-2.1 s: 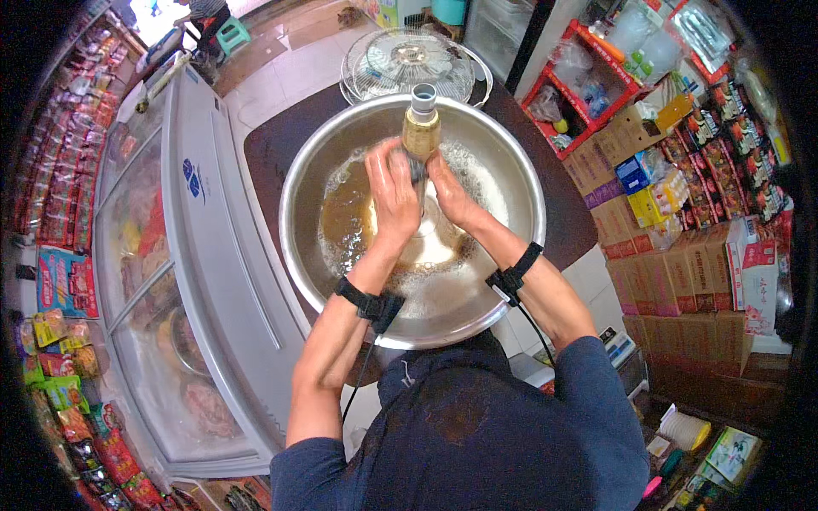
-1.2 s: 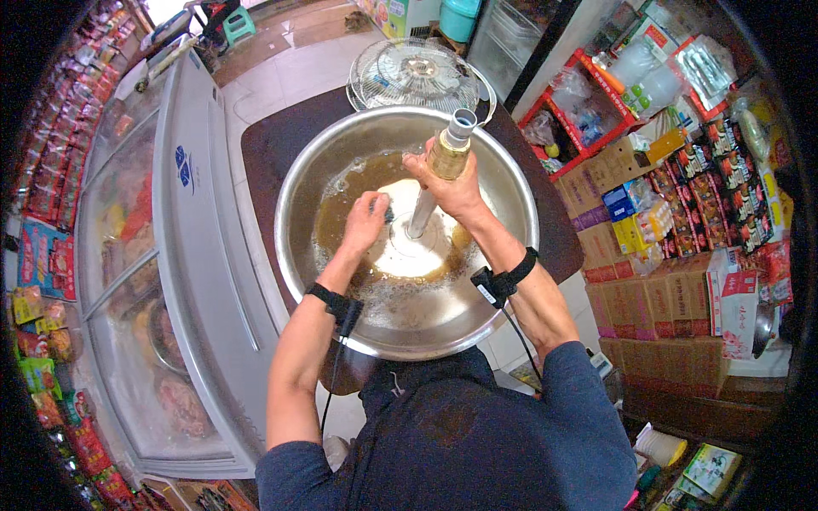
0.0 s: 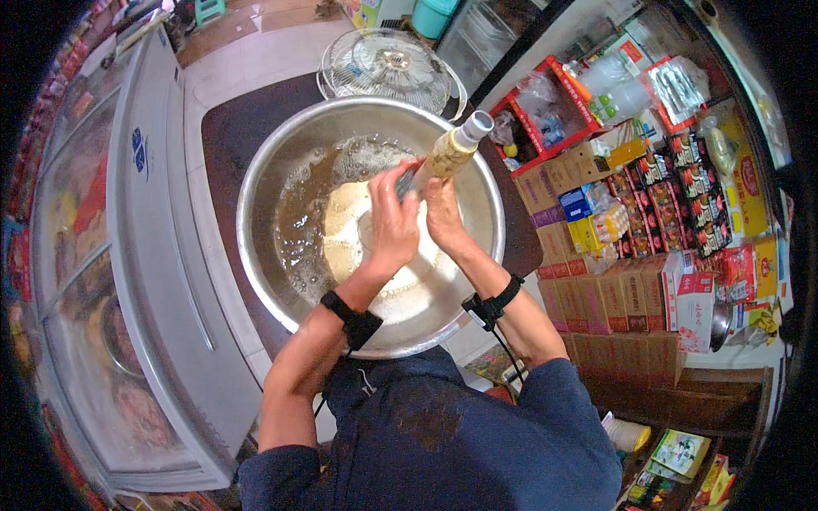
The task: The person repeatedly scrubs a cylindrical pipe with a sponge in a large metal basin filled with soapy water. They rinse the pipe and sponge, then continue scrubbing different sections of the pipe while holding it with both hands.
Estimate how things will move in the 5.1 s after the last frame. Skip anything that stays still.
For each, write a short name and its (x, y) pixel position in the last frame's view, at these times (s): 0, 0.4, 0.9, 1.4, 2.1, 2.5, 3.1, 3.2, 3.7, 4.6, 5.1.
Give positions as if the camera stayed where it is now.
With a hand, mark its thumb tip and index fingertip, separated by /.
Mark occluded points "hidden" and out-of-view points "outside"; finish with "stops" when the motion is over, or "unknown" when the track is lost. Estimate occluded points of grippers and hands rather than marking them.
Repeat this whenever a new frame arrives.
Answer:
white fan stand pipe with yellowed collar and round base: (423, 187) (424, 181) (426, 178) (413, 185) (409, 177) (410, 176) (404, 171) (398, 173) (394, 179) (407, 184) (410, 183)
gray steel wool scrubber: (405, 184) (418, 162) (414, 164) (389, 196) (409, 186) (402, 166) (391, 171) (380, 203) (373, 221) stops
left hand: (417, 188)/(407, 161) (415, 149)/(424, 152) (408, 173)/(410, 156) (387, 182)/(388, 172) (424, 186)/(400, 155) (420, 162)/(397, 140) (389, 170)/(384, 159) (380, 180)/(379, 176) (367, 203)/(372, 204) (387, 225)/(382, 208) (379, 226)/(372, 203)
right hand: (437, 175)/(419, 156) (425, 180)/(428, 153) (446, 180)/(431, 138) (410, 187)/(403, 159) (430, 171)/(417, 147) (434, 160)/(414, 142) (406, 170)/(405, 152) (393, 188)/(396, 168) (384, 215)/(390, 199) (402, 180)/(403, 159) (401, 185)/(400, 175)

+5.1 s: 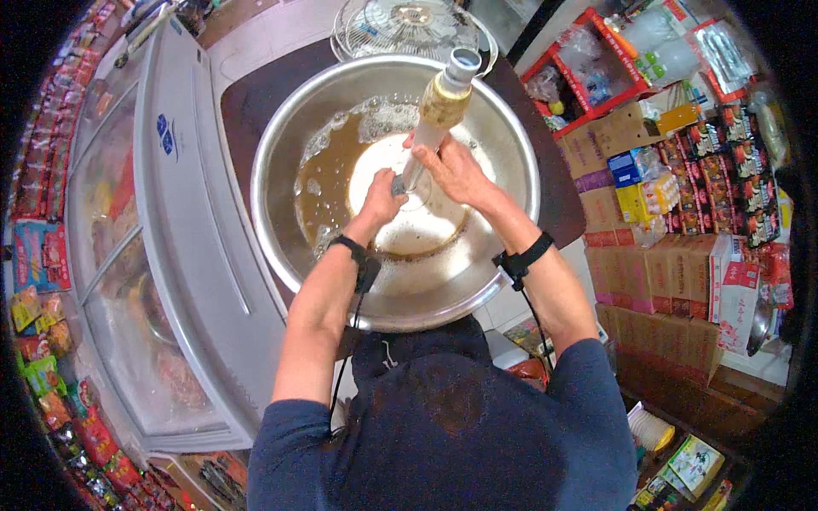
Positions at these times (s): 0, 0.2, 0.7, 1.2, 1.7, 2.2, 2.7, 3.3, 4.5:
white fan stand pipe with yellowed collar and round base: (426, 144) (426, 143) (436, 144) (440, 148) (455, 146) (463, 148) (458, 148) (430, 144) (461, 153)
gray steel wool scrubber: (397, 185) (404, 182) (411, 182) (415, 181) (367, 157) (421, 149) (406, 172) (410, 154) (413, 175)
left hand: (406, 189)/(398, 164) (412, 189)/(406, 169) (408, 194)/(412, 172) (412, 190)/(420, 174) (377, 168)/(371, 150) (414, 155)/(400, 143) (413, 164)/(401, 160) (398, 147)/(397, 143) (421, 177)/(413, 156)
right hand: (413, 147)/(416, 136) (415, 146)/(416, 143) (426, 146)/(424, 142) (433, 145)/(430, 143) (431, 165)/(431, 150) (430, 177)/(430, 158) (430, 177)/(430, 155) (418, 111)/(434, 113) (444, 181)/(445, 162)

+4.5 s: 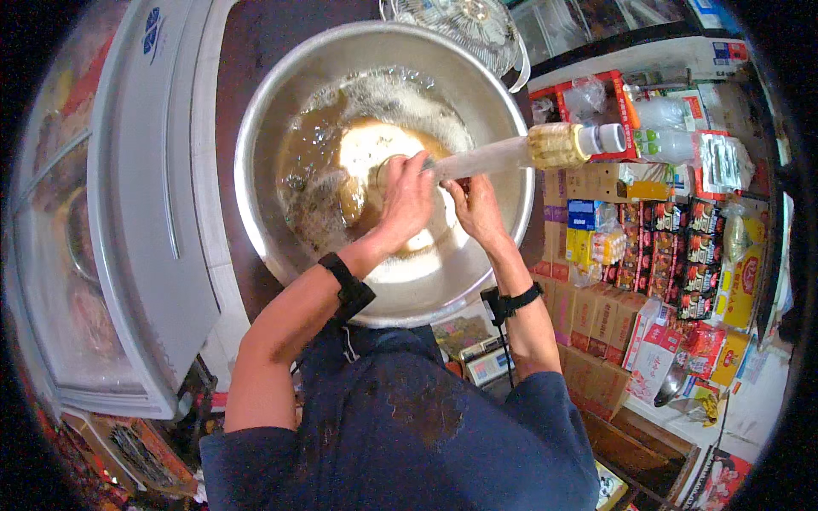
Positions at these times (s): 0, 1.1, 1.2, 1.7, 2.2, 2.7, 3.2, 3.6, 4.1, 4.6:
white fan stand pipe with yellowed collar and round base: (476, 162) (468, 161) (464, 162) (481, 165) (479, 148) (492, 148) (457, 155) (434, 154) (482, 150) (445, 150)
gray steel wool scrubber: (426, 167) (417, 157) (403, 170) (307, 126) (473, 139) (467, 127) (404, 172) (303, 148) (471, 115) (313, 124)
left hand: (433, 172)/(432, 148) (409, 172)/(410, 150) (405, 176)/(409, 157) (320, 152)/(318, 134) (474, 146)/(472, 116) (476, 136)/(466, 107) (396, 187)/(400, 161) (319, 163)/(307, 143) (475, 111)/(467, 89) (328, 145)/(324, 129)
right hand: (450, 182)/(456, 164) (456, 155)/(468, 144) (468, 137)/(481, 134) (482, 137)/(502, 135) (458, 161)/(476, 123) (510, 146)/(508, 109) (427, 139)/(439, 146) (389, 169)/(397, 167) (480, 136)/(498, 119) (407, 155)/(415, 157)

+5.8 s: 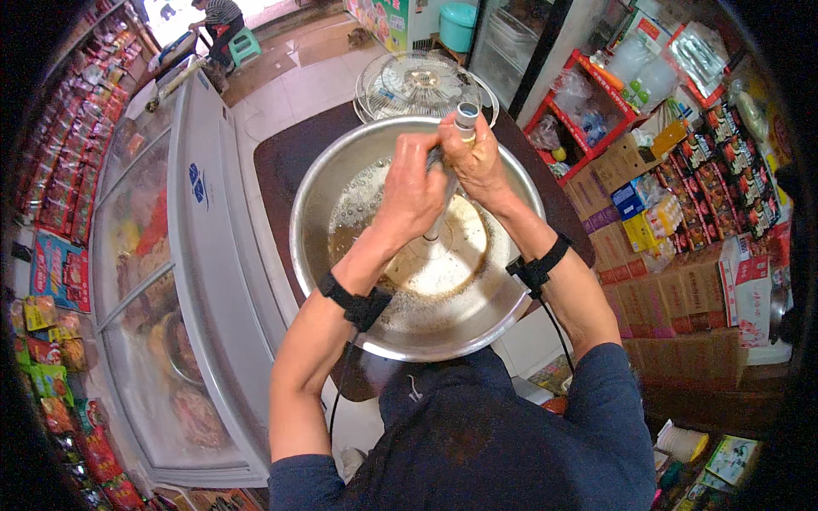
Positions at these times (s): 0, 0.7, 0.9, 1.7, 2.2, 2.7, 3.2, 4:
white fan stand pipe with yellowed collar and round base: (447, 181) (442, 206) (442, 194) (437, 226) (437, 228) (439, 220) (443, 222) (446, 223)
gray steel wool scrubber: (433, 160) (367, 243) (403, 210) (410, 227) (413, 245) (390, 251) (418, 254) (434, 256)
left hand: (433, 166)/(435, 140) (378, 248)/(364, 231) (414, 224)/(397, 194) (409, 238)/(412, 225) (406, 248)/(413, 241) (394, 259)/(389, 243) (423, 248)/(422, 251) (444, 265)/(427, 250)
right hand: (439, 134)/(444, 123) (418, 238)/(426, 227) (423, 212)/(426, 199) (422, 271)/(432, 232) (431, 268)/(433, 235) (431, 253)/(429, 231) (444, 249)/(445, 232) (449, 264)/(453, 247)

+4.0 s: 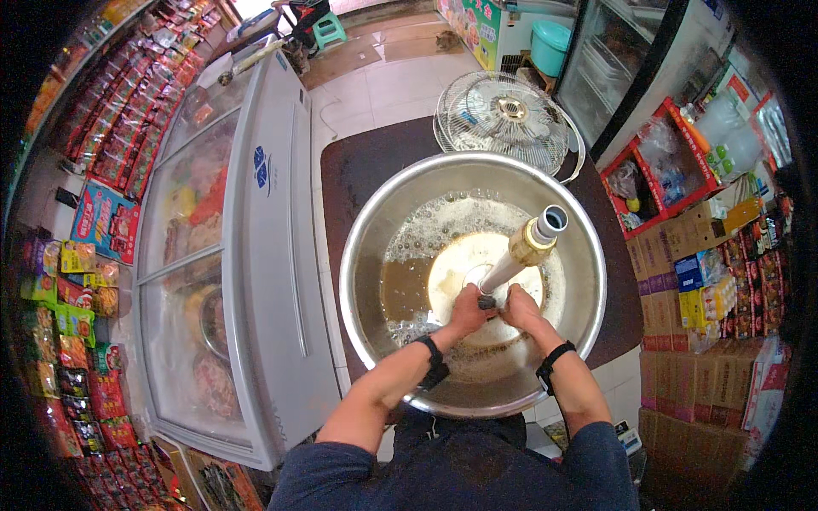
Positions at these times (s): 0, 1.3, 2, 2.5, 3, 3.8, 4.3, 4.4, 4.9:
white fan stand pipe with yellowed collar and round base: (506, 270) (515, 270) (512, 272) (525, 267) (521, 260) (517, 262) (523, 256) stops
gray steel wool scrubber: (486, 301) (472, 311) (479, 301) (480, 299) (459, 279) (484, 294) stops
left hand: (494, 313)/(481, 294) (464, 304)/(471, 277) (478, 316)/(468, 286) (480, 305)/(476, 293) (459, 289)/(456, 278) (486, 299)/(476, 293) (474, 292)/(464, 300) (477, 288)/(471, 297) (480, 283)/(477, 289)
right hand: (499, 312)/(508, 295) (471, 320)/(482, 310) (480, 311)/(494, 304) (480, 291)/(477, 273) (476, 289)/(474, 273) (481, 285)/(477, 270) (486, 284)/(470, 268) (484, 286)/(469, 269) (483, 296)/(466, 271)

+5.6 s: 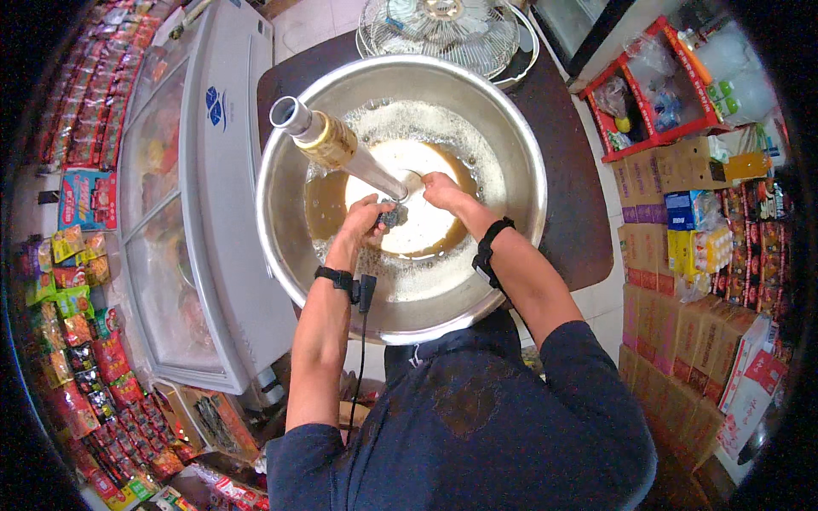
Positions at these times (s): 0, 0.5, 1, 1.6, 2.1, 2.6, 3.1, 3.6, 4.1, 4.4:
white fan stand pipe with yellowed collar and round base: (364, 166) (362, 167) (362, 167) (362, 167) (362, 167) (362, 167) (362, 167) (361, 173) (363, 161) (379, 149)
gray steel wool scrubber: (390, 216) (395, 214) (383, 209) (385, 212) (358, 210) (364, 209) (357, 202) (372, 208) (391, 185) (387, 180)
white plastic cover disc: (404, 192) (409, 199) (410, 199) (412, 197) (401, 191) (383, 166) (368, 154) (370, 158) (372, 158) (380, 159)
left hand: (391, 205)/(380, 198) (390, 201)/(391, 202) (383, 197)/(383, 201) (387, 199)/(387, 197) (347, 194)/(360, 189) (336, 171)/(366, 164) (339, 165)/(358, 152) (363, 184)/(375, 185) (394, 176)/(380, 158) (397, 184)/(377, 161)
right hand: (426, 191)/(420, 184) (423, 189)/(425, 192) (429, 195)/(427, 195) (421, 187)/(424, 179) (411, 165)/(403, 163) (396, 136)/(384, 134) (390, 143)/(383, 107) (354, 157)/(370, 121) (359, 143)/(377, 122) (371, 145)/(384, 130)

